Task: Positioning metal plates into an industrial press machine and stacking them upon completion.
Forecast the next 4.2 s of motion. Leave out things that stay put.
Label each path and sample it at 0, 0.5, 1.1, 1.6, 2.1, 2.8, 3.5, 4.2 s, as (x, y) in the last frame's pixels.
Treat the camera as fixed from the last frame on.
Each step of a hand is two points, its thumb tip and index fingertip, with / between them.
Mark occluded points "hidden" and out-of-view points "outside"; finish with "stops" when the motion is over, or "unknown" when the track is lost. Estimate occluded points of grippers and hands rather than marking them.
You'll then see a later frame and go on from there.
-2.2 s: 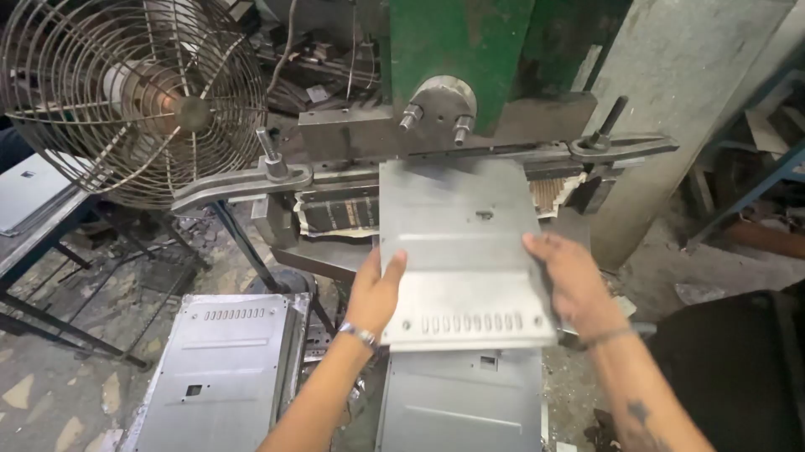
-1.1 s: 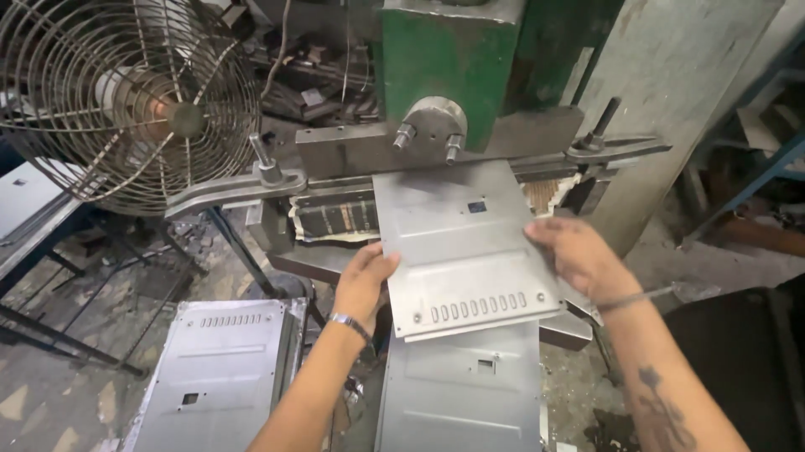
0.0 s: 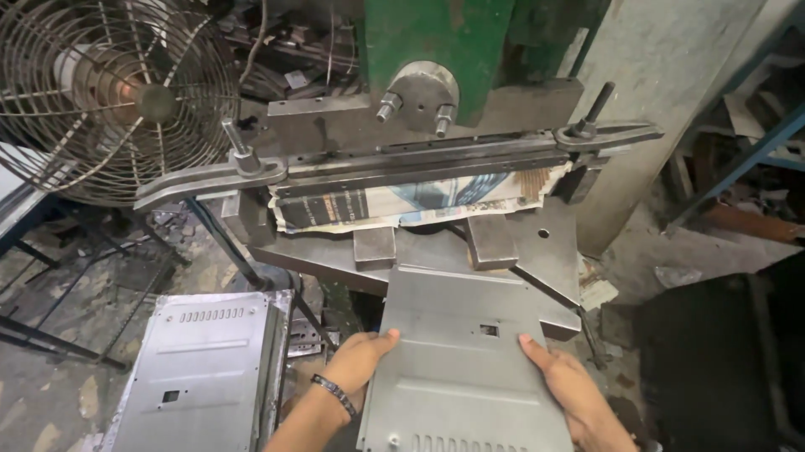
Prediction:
vented metal plate: (199, 379) (199, 379) (199, 379) (172, 391) (151, 401) (447, 230) (459, 234) (384, 352)
left hand: (393, 331)/(397, 341) (392, 327)/(394, 331) (189, 281)/(197, 282) unknown
right hand: (522, 340)/(505, 362) (514, 348)/(511, 346) (511, 355)/(508, 355) (515, 352)/(522, 341) (505, 346)/(525, 328) (510, 229)/(500, 241) (517, 228)/(507, 235) (455, 372)/(457, 361)

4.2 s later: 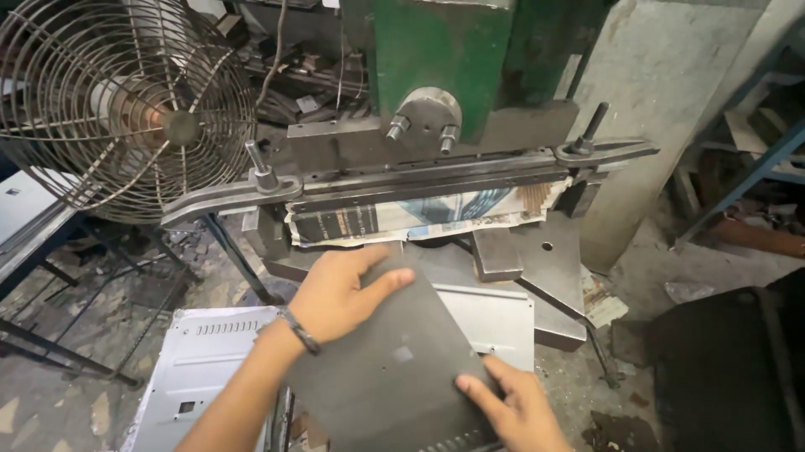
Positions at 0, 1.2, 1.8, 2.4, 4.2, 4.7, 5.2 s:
vented metal plate: (390, 364) (461, 249) (461, 250) (461, 246) (450, 378) stops
left hand: (402, 273)/(393, 261) (403, 249)/(406, 246) (402, 246)/(408, 242) (405, 245)/(408, 250) (231, 300)/(230, 299) unknown
right hand: (461, 389)/(463, 378) (517, 240)/(511, 247) (514, 237)/(508, 244) (516, 234)/(510, 242) (574, 404)/(599, 403) unknown

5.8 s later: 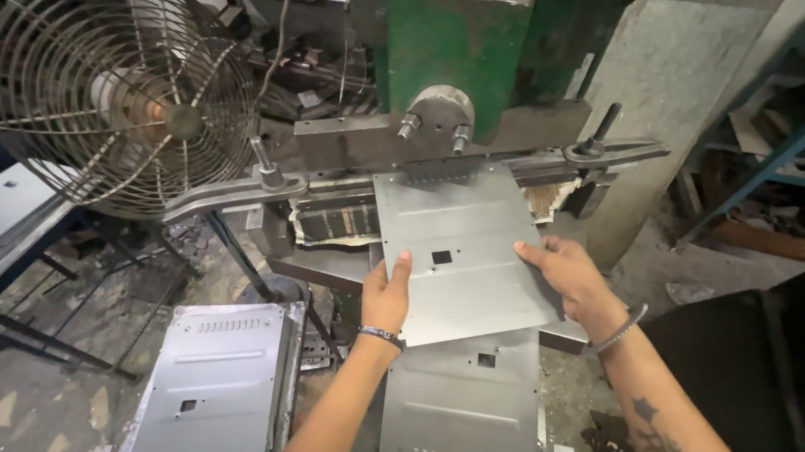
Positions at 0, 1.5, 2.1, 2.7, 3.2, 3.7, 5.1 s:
vented metal plate: (465, 251) (425, 403) (468, 256) (468, 245) (466, 249) (457, 379) (457, 388)
left hand: (405, 253)/(416, 257) (369, 270)/(373, 273) (394, 255)/(394, 251) (395, 245)/(400, 253) (391, 268)/(385, 253) (410, 368)/(387, 349) unknown
right hand: (518, 246)/(517, 249) (529, 372)/(556, 356) (521, 248)/(511, 258) (516, 237)/(510, 247) (533, 253)/(530, 257) (498, 387)/(532, 376) (533, 346)/(531, 335)

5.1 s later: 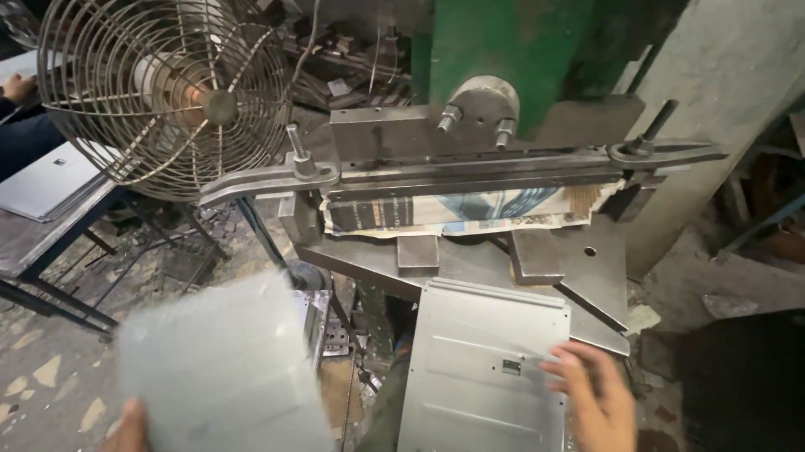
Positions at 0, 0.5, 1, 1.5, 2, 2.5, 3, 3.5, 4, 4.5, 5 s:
vented metal plate: hidden (500, 262) (514, 254) (514, 254) (507, 302) (484, 321) (508, 253) (506, 248) (506, 266) (489, 380) (488, 384)
right hand: (574, 359)/(570, 346) (553, 235)/(551, 242) (561, 225)/(559, 232) (560, 226)/(564, 229) (540, 279)/(554, 214) (532, 291)/(530, 296) (569, 227)/(562, 229) (569, 225)/(565, 230) (577, 263)/(573, 264) (542, 372)/(563, 364) (544, 376)/(542, 379)

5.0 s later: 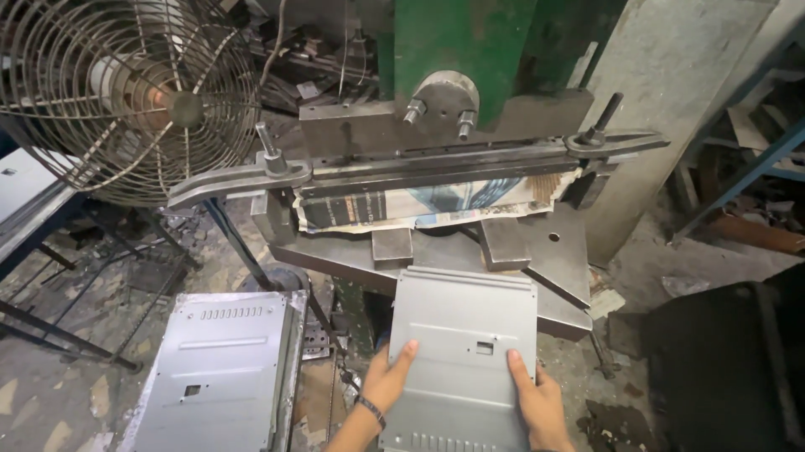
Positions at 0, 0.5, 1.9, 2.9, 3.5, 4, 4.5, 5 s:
vented metal plate: (220, 374) (220, 374) (220, 374) (230, 389) (214, 387) (181, 397) (196, 430) (153, 381)
left hand: (414, 342)/(412, 337) (428, 320)/(412, 330) unknown
right hand: (514, 356)/(513, 360) (528, 352)/(525, 372) (606, 381)/(605, 375) (355, 408)/(356, 396) (310, 405)/(312, 405) (360, 382)/(354, 380) (433, 416)/(426, 413) (451, 395)/(442, 393)

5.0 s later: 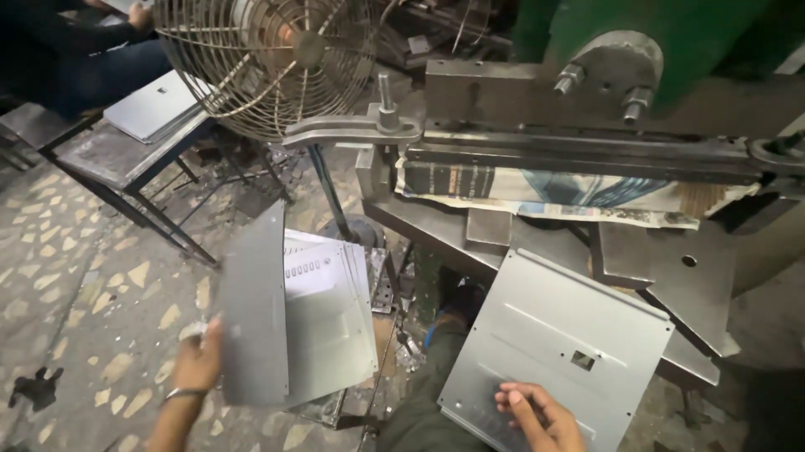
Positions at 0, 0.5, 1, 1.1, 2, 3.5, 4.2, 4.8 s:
vented metal plate: (254, 311) (297, 342) (246, 344) (265, 312) (577, 239) (550, 279) (512, 369) (564, 271)
left hand: (213, 325)/(198, 339) (242, 376)/(213, 387) (146, 363)/(133, 363) (168, 352)/(158, 338) (519, 224)/(523, 216) (485, 328)/(483, 300) (553, 326)/(534, 304) (497, 251)/(497, 253)
right hand: (519, 398)/(507, 392) (539, 402)/(529, 397) (478, 398)/(461, 397) (468, 380)/(444, 384) (670, 269)/(663, 274) (651, 362)/(647, 364) (599, 427)/(629, 362) (648, 288)/(630, 283)

